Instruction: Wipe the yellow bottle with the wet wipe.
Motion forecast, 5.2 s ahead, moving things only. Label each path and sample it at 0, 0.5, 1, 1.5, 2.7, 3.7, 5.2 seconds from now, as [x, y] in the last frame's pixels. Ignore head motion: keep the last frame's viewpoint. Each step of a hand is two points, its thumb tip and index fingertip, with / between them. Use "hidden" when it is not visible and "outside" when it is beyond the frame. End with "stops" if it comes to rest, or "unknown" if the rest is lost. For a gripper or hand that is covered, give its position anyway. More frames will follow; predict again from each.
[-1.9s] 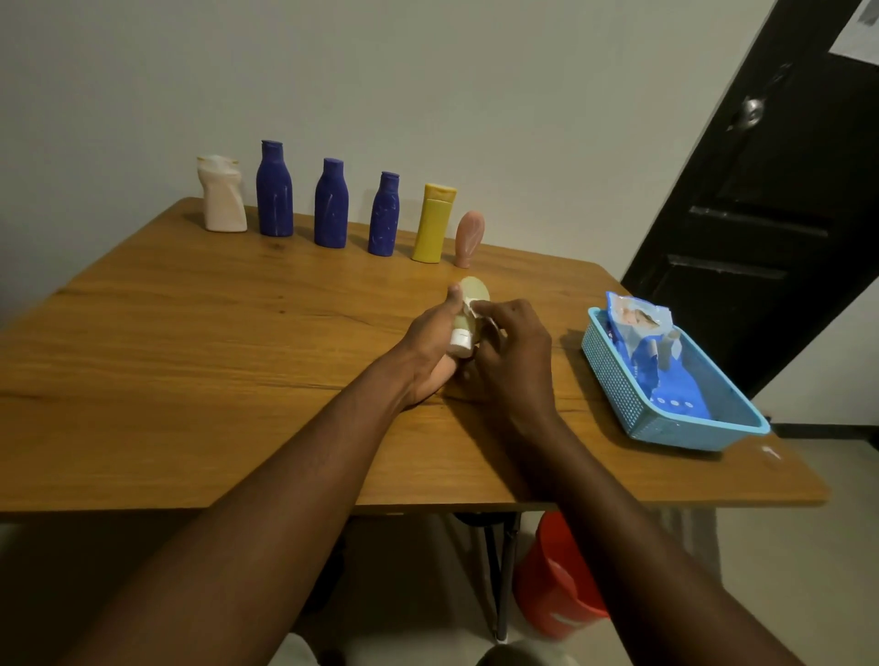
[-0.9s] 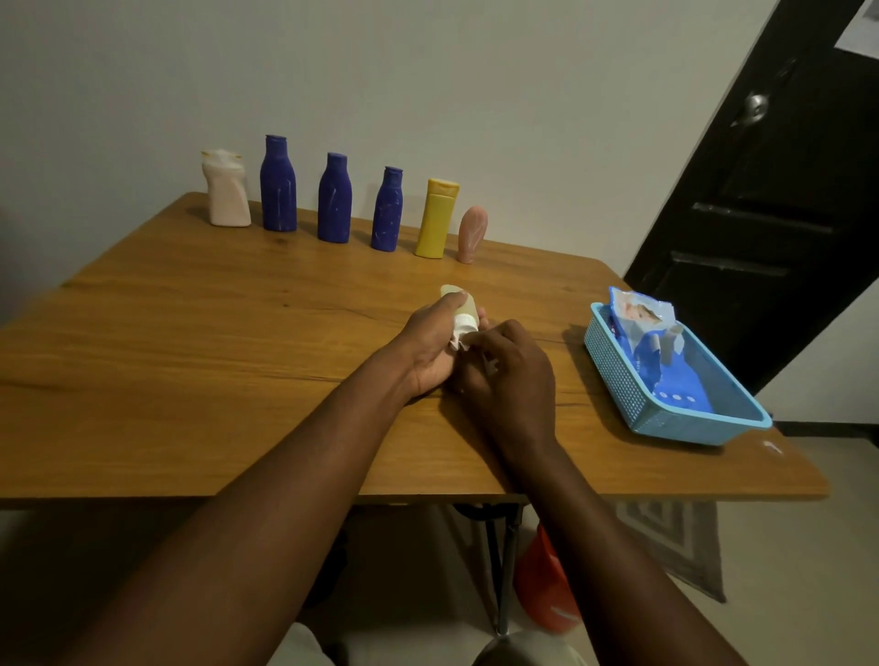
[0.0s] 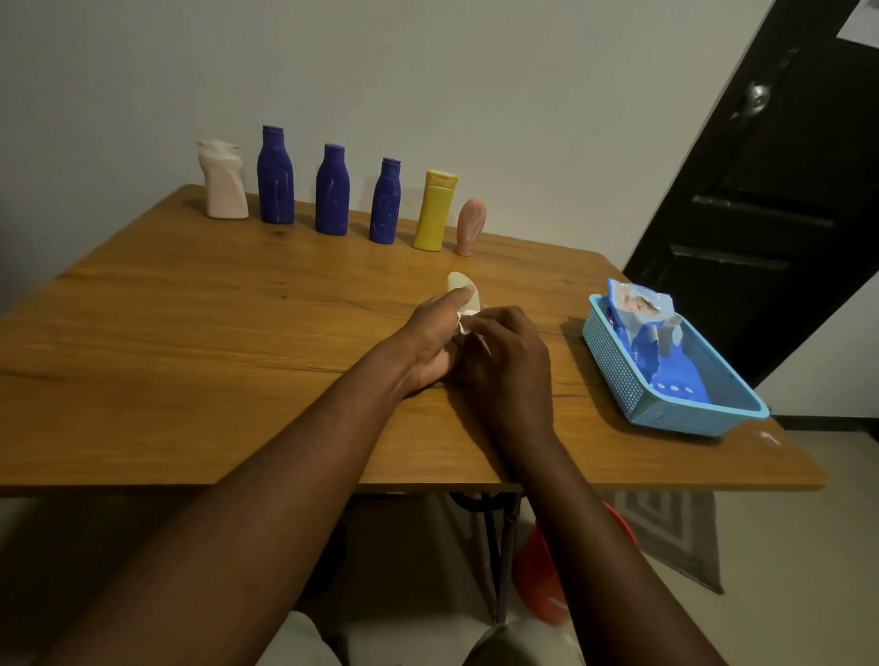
pale yellow squeeze bottle: [466, 301] [467, 297] [468, 297] [470, 296] [500, 295] [505, 330] [512, 332]
white wet wipe: [463, 325] [470, 330] [470, 331] [473, 329] [491, 313] [534, 308] [533, 307]
left hand: [473, 293]/[479, 305] [471, 289]/[481, 300] [470, 289]/[479, 299] [471, 288]/[480, 295] [501, 294]/[507, 299] [512, 316]/[519, 320] [520, 307]/[532, 332]
right hand: [459, 351]/[464, 320] [465, 344]/[466, 315] [469, 344]/[468, 316] [474, 345]/[470, 317] [503, 326]/[498, 302] [543, 319]/[539, 308] [539, 314]/[534, 305]

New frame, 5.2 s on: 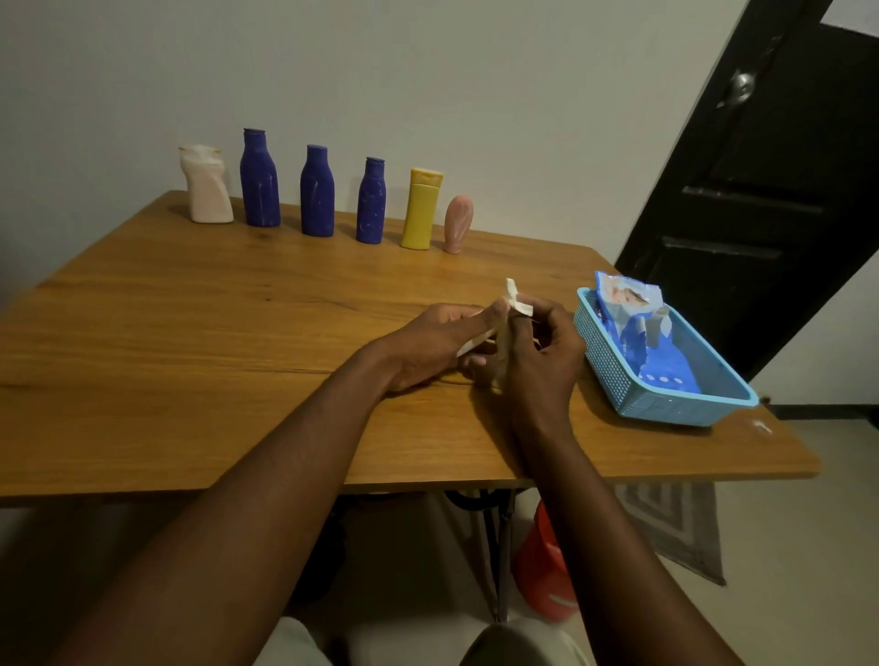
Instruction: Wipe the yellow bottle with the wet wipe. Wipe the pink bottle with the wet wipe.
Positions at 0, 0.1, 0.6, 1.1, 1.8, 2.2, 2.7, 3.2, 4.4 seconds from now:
pale yellow squeeze bottle: [497, 327] [493, 320] [486, 311] [481, 298] [503, 312] [524, 295] [519, 288] stops
white wet wipe: [516, 301] [508, 301] [513, 302] [460, 327] [538, 311] [565, 301] [557, 282] [554, 265] [498, 219]
left hand: [503, 302]/[517, 326] [499, 294]/[516, 317] [487, 282]/[500, 310] [472, 281]/[486, 295] [504, 317]/[507, 298] [527, 302]/[526, 278] [522, 297]/[515, 277] [517, 301]/[494, 266] [469, 201]/[455, 198]
right hand: [522, 308]/[518, 299] [512, 309]/[507, 301] [515, 311]/[513, 299] [464, 328]/[462, 331] [540, 310]/[539, 298] [571, 308]/[572, 288] [571, 294]/[571, 274] [564, 276]/[566, 260] [507, 219]/[505, 212]

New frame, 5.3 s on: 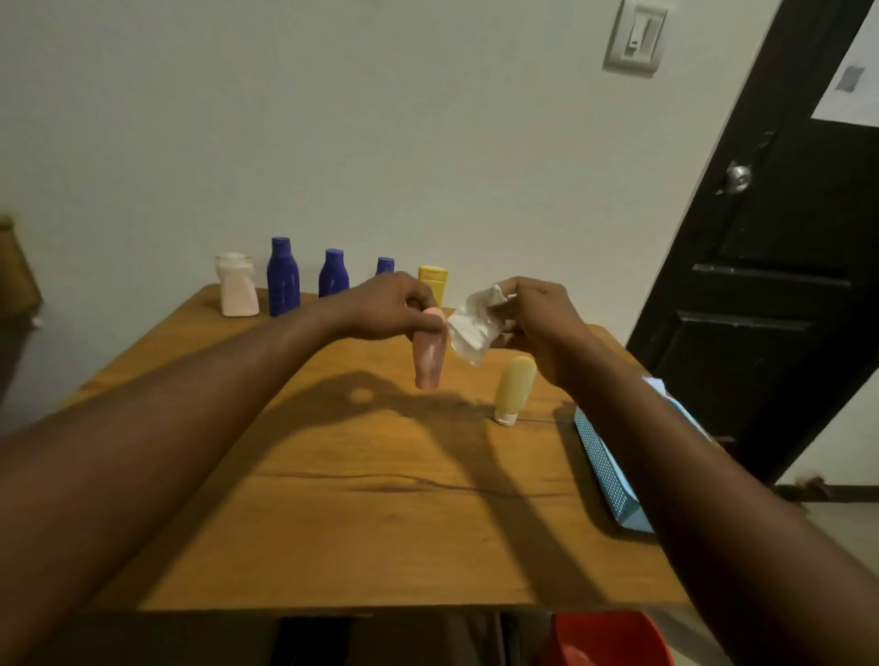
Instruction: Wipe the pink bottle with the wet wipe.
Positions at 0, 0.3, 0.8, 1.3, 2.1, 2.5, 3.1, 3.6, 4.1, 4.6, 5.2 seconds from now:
pink squeeze bottle: [430, 349] [431, 409] [425, 398] [411, 387] [416, 392] [421, 409] [425, 413] [425, 389] [431, 411] stops
white wet wipe: [475, 324] [456, 405] [448, 414] [426, 386] [416, 415] [436, 379] [438, 375] [415, 411] [451, 366] [437, 371] [454, 370]
left hand: [444, 320]/[439, 320] [448, 381]/[449, 371] [432, 392]/[440, 388] [414, 364]/[431, 385] [410, 369]/[426, 375] [419, 376]/[434, 382] [422, 373]/[439, 379] [413, 377]/[432, 382] [425, 387]/[442, 385] stops
right hand: [502, 313]/[484, 306] [480, 399]/[461, 391] [456, 415]/[468, 387] [418, 393]/[418, 374] [413, 425]/[402, 417] [441, 388]/[438, 372] [443, 384]/[442, 374] [412, 414]/[410, 406] [454, 378]/[456, 365] [443, 380]/[444, 369] [460, 382]/[458, 366]

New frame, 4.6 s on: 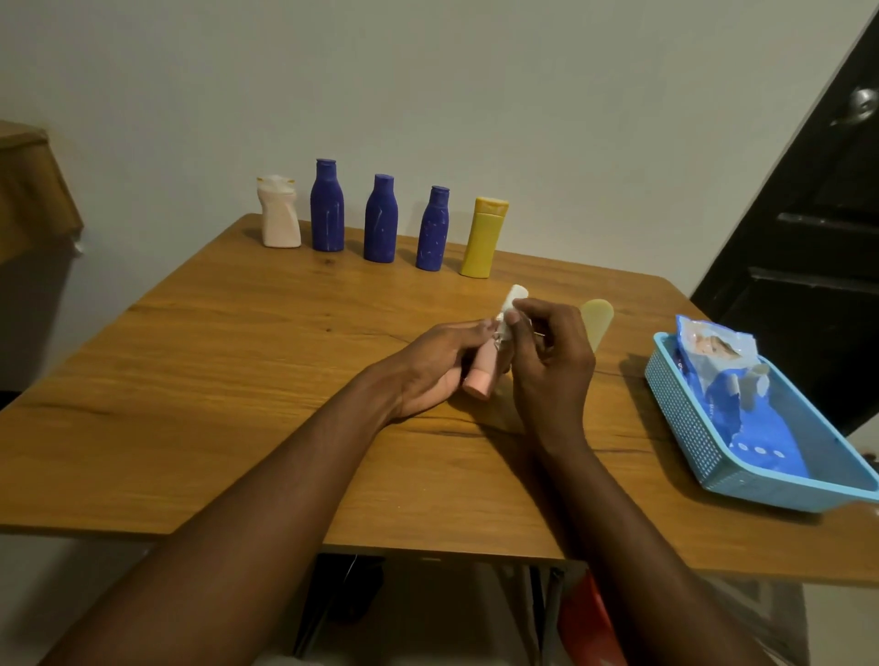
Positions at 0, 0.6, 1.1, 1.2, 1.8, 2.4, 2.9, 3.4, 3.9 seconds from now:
pink squeeze bottle: [486, 358] [491, 355] [484, 346] [481, 344] [480, 347] [478, 350] [477, 342] [478, 346] [475, 338]
white wet wipe: [510, 309] [527, 308] [514, 329] [505, 341] [502, 315] [490, 313] [467, 337] [507, 313] [474, 345]
left hand: [490, 327]/[509, 328] [492, 328]/[508, 331] [483, 318]/[491, 323] [479, 314]/[489, 323] [477, 316]/[492, 324] [480, 321]/[500, 327] [474, 317]/[494, 325] [482, 319]/[498, 322] [474, 316]/[494, 326]
right hand: [516, 319]/[517, 306] [534, 322]/[534, 305] [515, 342]/[508, 321] [504, 350]/[496, 334] [507, 347]/[500, 315] [500, 341]/[491, 316] [475, 364]/[467, 344] [502, 345]/[494, 322] [469, 356]/[471, 328]

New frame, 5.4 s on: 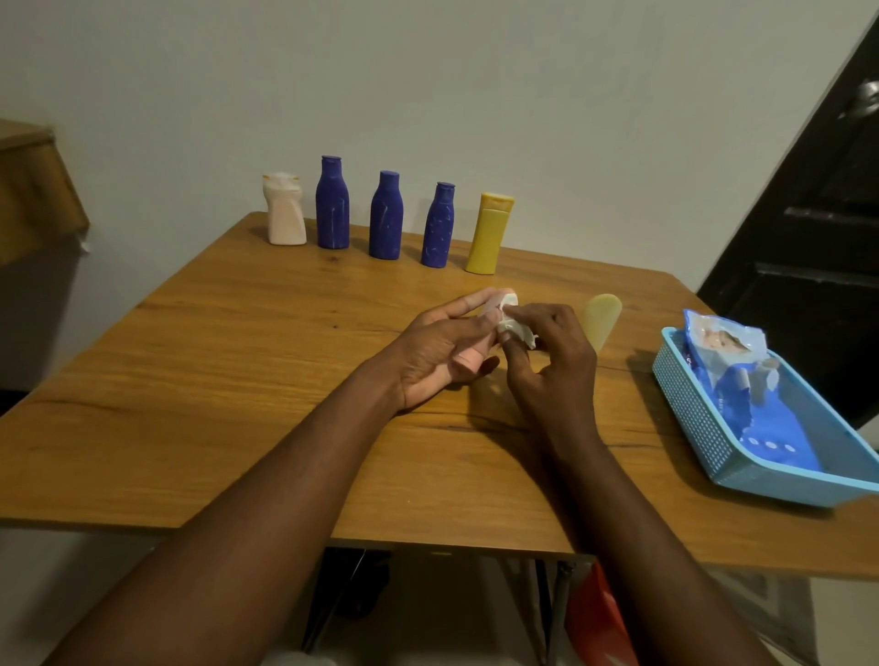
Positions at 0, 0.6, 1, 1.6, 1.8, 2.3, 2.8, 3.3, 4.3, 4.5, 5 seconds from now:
pink squeeze bottle: [482, 335] [492, 343] [480, 333] [480, 316] [484, 334] [479, 318] [489, 342] [486, 320] [495, 314] [488, 343] [492, 322]
white wet wipe: [514, 319] [501, 319] [497, 323] [474, 341] [490, 316] [470, 342] [501, 307] [471, 344] [479, 329] [501, 307] [490, 347]
left hand: [499, 321]/[500, 293] [496, 344]/[499, 304] [475, 320]/[492, 308] [468, 313]/[484, 299] [476, 316]/[494, 306] [466, 315]/[482, 304] [483, 326]/[506, 310] [477, 324]/[497, 307] [487, 327]/[498, 298] [486, 330]/[508, 307] [476, 329]/[495, 310]
right hand: [507, 335]/[508, 308] [518, 338]/[507, 316] [498, 341]/[500, 320] [471, 361]/[467, 338] [501, 348]/[488, 322] [483, 363]/[466, 346] [513, 334]/[502, 305] [477, 364]/[464, 351] [478, 355]/[473, 338] [510, 332]/[505, 313] [482, 355]/[479, 345]

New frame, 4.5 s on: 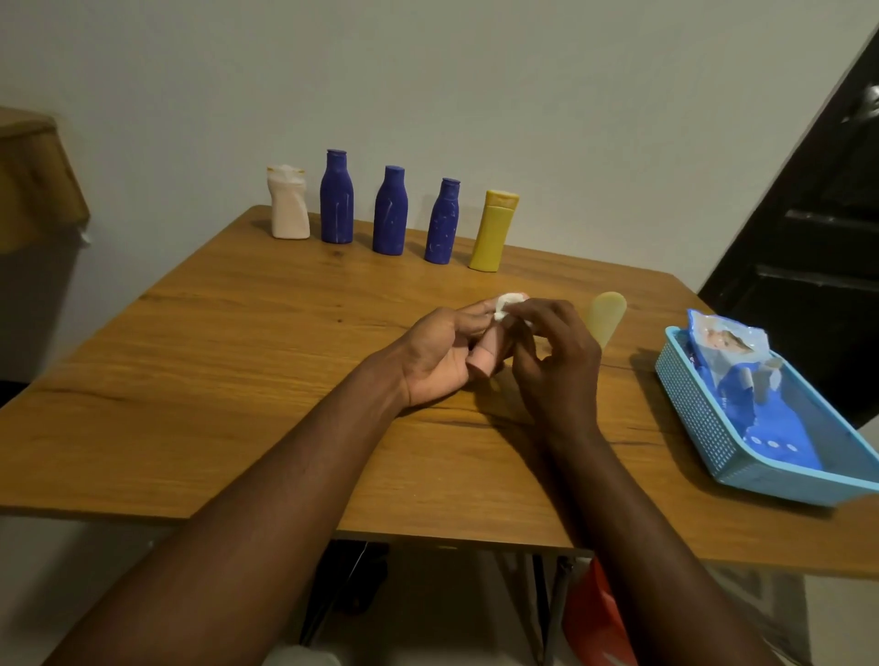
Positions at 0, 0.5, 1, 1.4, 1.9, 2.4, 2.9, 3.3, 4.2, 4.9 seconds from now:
pink squeeze bottle: [493, 339] [497, 318] [500, 341] [493, 319] [497, 335] [484, 326] [483, 320] [485, 331] [463, 312] [469, 304]
white wet wipe: [508, 303] [496, 343] [529, 300] [487, 331] [535, 308] [494, 321] [503, 327] [519, 306] [460, 338] [492, 315]
left hand: [492, 326]/[514, 304] [482, 325]/[501, 306] [494, 332]/[517, 314] [482, 328]/[505, 311] [484, 323]/[508, 308] [482, 305]/[498, 313] [473, 299]/[487, 311] [483, 295]/[504, 310] [461, 287]/[483, 310] [478, 288]/[473, 301]
right hand: [517, 328]/[511, 310] [488, 351]/[485, 341] [528, 312]/[530, 301] [486, 356]/[481, 337] [534, 316]/[532, 305] [506, 348]/[496, 327] [502, 332]/[501, 322] [517, 319]/[516, 309] [456, 378]/[456, 351] [493, 338]/[490, 319]

